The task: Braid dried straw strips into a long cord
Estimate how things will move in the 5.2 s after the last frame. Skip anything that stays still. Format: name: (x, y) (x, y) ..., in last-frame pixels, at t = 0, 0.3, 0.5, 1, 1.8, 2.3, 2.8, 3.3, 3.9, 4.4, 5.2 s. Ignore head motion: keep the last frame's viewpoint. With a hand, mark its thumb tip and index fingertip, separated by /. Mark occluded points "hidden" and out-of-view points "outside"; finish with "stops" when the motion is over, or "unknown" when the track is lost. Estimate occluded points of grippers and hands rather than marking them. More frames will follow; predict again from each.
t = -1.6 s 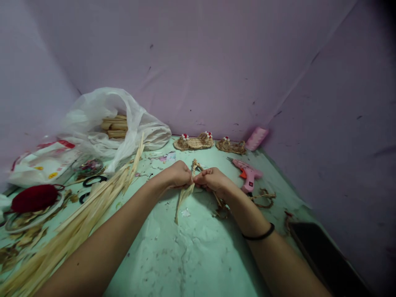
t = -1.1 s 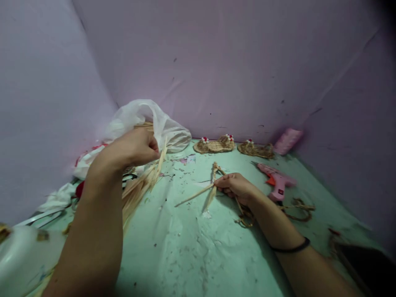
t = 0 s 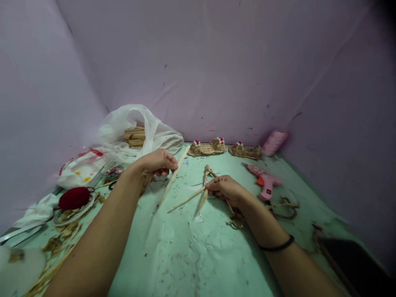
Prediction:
long pale straw strip: (170, 184) (180, 194) (179, 197) (180, 202) (180, 205) (206, 228) (218, 229) (237, 225) (234, 220) (231, 217) (232, 233)
left hand: (178, 170)/(176, 169) (190, 192)/(188, 191) (201, 185)/(199, 182) (198, 190)/(194, 195) (200, 189)/(200, 191) (206, 190)/(207, 191) (206, 190)/(209, 190) (207, 190)/(205, 189) (206, 187)/(201, 184) (203, 187)/(201, 188) (216, 205)/(217, 200)

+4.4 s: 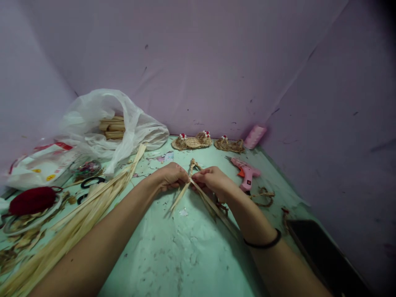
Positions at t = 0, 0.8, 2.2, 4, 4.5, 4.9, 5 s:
long pale straw strip: (215, 209) (215, 224) hidden hidden hidden (168, 218) (169, 218)
thin pale straw strip: hidden hidden hidden (64, 220) (136, 147) (200, 183) (200, 185)
left hand: (188, 181)/(186, 182) (200, 198)/(202, 194) (189, 186)/(186, 186) unknown
right hand: (195, 177)/(193, 180) (195, 185)/(194, 182) (193, 187)/(193, 190) (76, 204)/(73, 202) (134, 152)/(136, 151) (207, 188)/(200, 184) (205, 190)/(197, 183)

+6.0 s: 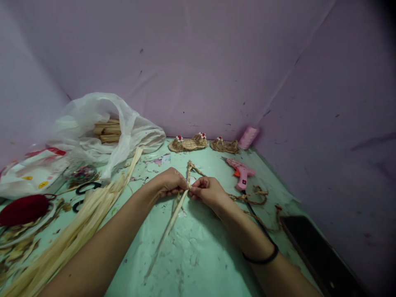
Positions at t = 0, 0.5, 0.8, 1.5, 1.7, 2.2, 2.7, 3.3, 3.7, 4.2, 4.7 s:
long pale straw strip: (169, 227) (174, 228) (172, 229) (171, 224) (172, 219) (170, 220) hidden hidden hidden hidden hidden
thin pale straw strip: (196, 191) (213, 210) (221, 220) (222, 218) (213, 218) (209, 225) (213, 233) (220, 230) hidden hidden hidden
left hand: (188, 188)/(184, 190) (191, 187)/(188, 189) (191, 186)/(189, 188) (189, 187)/(190, 188) (187, 187)/(191, 189) (182, 190)/(181, 191) (197, 200)/(195, 199) (188, 190)/(188, 192) (189, 184)/(189, 186) (188, 188)/(188, 190) (191, 187)/(191, 188)
right hand: (191, 190)/(192, 190) (192, 189)/(194, 189) (194, 188)/(190, 190) (192, 187)/(191, 190) (191, 187)/(194, 191) (190, 190)/(190, 194) (193, 191)/(193, 190) (192, 189)/(193, 192) (196, 184)/(194, 186) (196, 190)/(190, 192) (192, 186)/(193, 186)

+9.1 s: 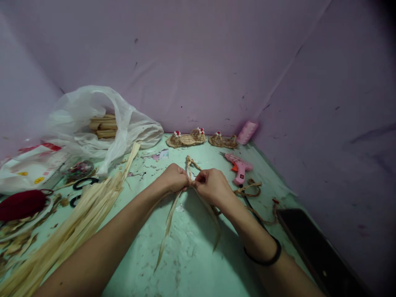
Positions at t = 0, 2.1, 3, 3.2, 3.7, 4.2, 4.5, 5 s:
left hand: (190, 184)/(188, 188) (199, 201)/(198, 198) (190, 186)/(192, 190) (186, 189)/(187, 191) (185, 190)/(184, 189) (186, 190)/(184, 189) (185, 188)/(186, 189) (179, 191)/(178, 197)
right hand: (194, 185)/(195, 187) (193, 189)/(191, 186) (189, 189)/(188, 189) (187, 188)/(185, 191) (192, 188)/(191, 190) (190, 200)/(186, 203) (189, 187)/(188, 191) (188, 186)/(188, 189)

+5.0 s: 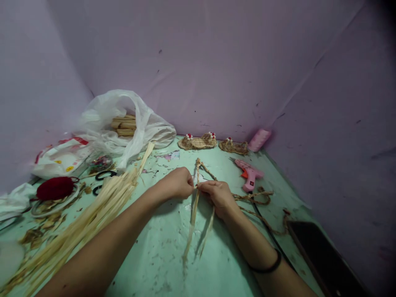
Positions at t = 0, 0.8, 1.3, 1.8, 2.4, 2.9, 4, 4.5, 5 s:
wide pale straw strip: (143, 163) (145, 165) (180, 168) (166, 197) (178, 213) (179, 210) (186, 207) (182, 198) (193, 195)
left hand: (190, 190)/(189, 196) (148, 159)/(147, 159) (183, 161)/(184, 164) (171, 187)/(173, 189) (186, 192)/(187, 194) (191, 189)/(194, 190) (183, 183)/(185, 185) (109, 136)/(102, 134) (197, 191)/(192, 196)

